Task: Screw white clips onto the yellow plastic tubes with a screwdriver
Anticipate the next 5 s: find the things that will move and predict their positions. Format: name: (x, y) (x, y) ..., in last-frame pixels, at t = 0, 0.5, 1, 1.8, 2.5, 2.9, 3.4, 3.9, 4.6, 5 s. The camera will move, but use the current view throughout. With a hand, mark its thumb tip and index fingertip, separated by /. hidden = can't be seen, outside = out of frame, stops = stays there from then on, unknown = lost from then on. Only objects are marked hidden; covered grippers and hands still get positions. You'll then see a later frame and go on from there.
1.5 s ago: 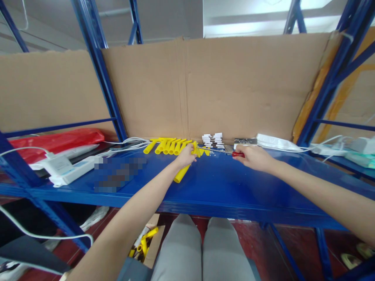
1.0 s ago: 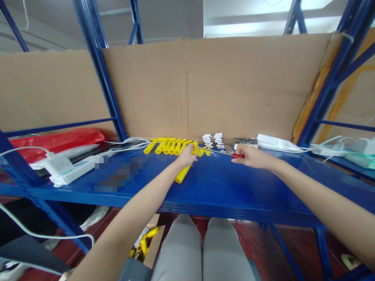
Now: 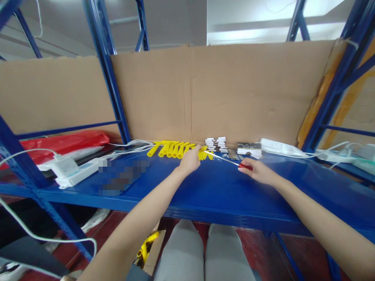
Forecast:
yellow T-shaped plastic tube: (195, 158) (196, 153) (196, 168) (196, 171) (198, 172) (197, 175) (203, 154) (208, 149) (205, 149) (204, 150)
left hand: (197, 158)/(203, 150) (198, 157)/(203, 147) (207, 158)/(204, 152) (209, 160)/(205, 153) (208, 161)/(205, 154) (206, 159)/(209, 152) (202, 158)/(208, 153) (205, 158)/(211, 152) (203, 159)/(210, 154) (200, 162)/(210, 154)
right hand: (237, 168)/(241, 170) (239, 172)/(245, 174) (233, 170)/(234, 169) (208, 152)/(207, 153) (208, 153)/(207, 156) (209, 155)/(207, 155) (206, 155)/(205, 153) (208, 153)/(207, 150) (209, 148)/(212, 154) (208, 149)/(212, 156)

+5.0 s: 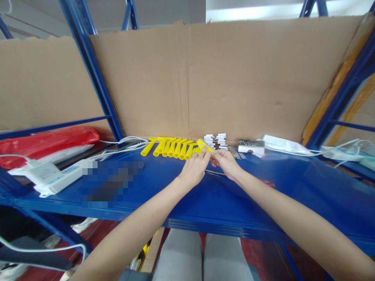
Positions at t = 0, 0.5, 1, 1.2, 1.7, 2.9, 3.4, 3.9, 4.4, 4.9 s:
yellow T-shaped plastic tube: (203, 151) (189, 171) (187, 170) (187, 170) stops
red-handled screwdriver: (241, 179) (241, 179) (237, 177) (239, 175) (237, 160) (234, 154) (238, 157) (236, 156) (233, 154) (233, 159)
left hand: (198, 163)/(209, 154) (197, 155)/(201, 145) (195, 156)/(194, 148) (196, 155)/(194, 149) (200, 158)/(198, 152) (197, 157)/(196, 152) (199, 158)/(197, 153) (199, 158)/(197, 152) stops
right hand: (207, 151)/(212, 157) (210, 146)/(211, 151) (243, 180)/(250, 181) (247, 176)/(252, 179) (245, 164)/(247, 166) (243, 157)/(244, 158) (241, 162)/(252, 167) (240, 160)/(252, 166) (242, 155)/(243, 157) (237, 161)/(238, 163)

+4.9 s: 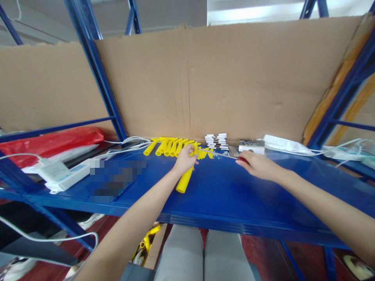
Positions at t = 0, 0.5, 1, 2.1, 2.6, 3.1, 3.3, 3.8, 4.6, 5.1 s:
red-handled screwdriver: (232, 158) (228, 154) (230, 158) (231, 160) (231, 160) (230, 158) (231, 161) (232, 160) (234, 163) (235, 170)
left hand: (199, 155)/(197, 150) (195, 154)/(194, 150) (195, 155)/(194, 151) (197, 156)/(195, 151) (197, 156)/(195, 151) (197, 156)/(194, 151) (199, 156)/(194, 151) (200, 157)/(196, 152) (199, 157)/(195, 150) (193, 152)/(188, 147)
right hand: (237, 160)/(238, 162) (234, 157)/(235, 157) (235, 160)/(237, 162) (236, 162)/(238, 162) (236, 162)/(238, 163) (236, 162)/(236, 161) (236, 164)/(236, 160) (237, 163)/(238, 163) (240, 165)/(243, 164) (241, 172)/(242, 173)

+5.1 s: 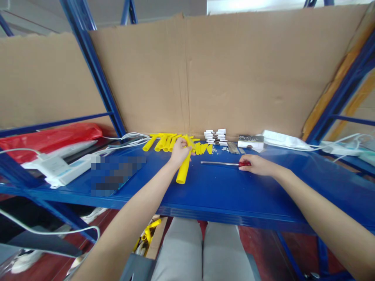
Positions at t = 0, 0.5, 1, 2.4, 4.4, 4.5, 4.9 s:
left hand: (192, 147)/(187, 142) (190, 146)/(185, 141) (190, 146)/(185, 141) (201, 150)/(200, 148) (199, 148)/(198, 144) stops
right hand: (239, 167)/(241, 167) (208, 165)/(204, 162) (203, 162)/(202, 167) (196, 144)/(198, 147) (227, 158)/(229, 155) (239, 167)/(241, 163) (246, 162)/(247, 165)

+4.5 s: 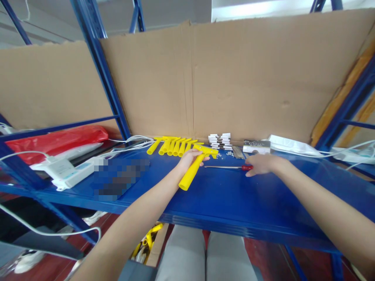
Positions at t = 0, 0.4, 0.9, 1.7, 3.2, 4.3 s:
red-handled screwdriver: (238, 168) (241, 167) (240, 160) (236, 145) stops
right hand: (244, 173)/(247, 169) (252, 168)/(253, 171) unknown

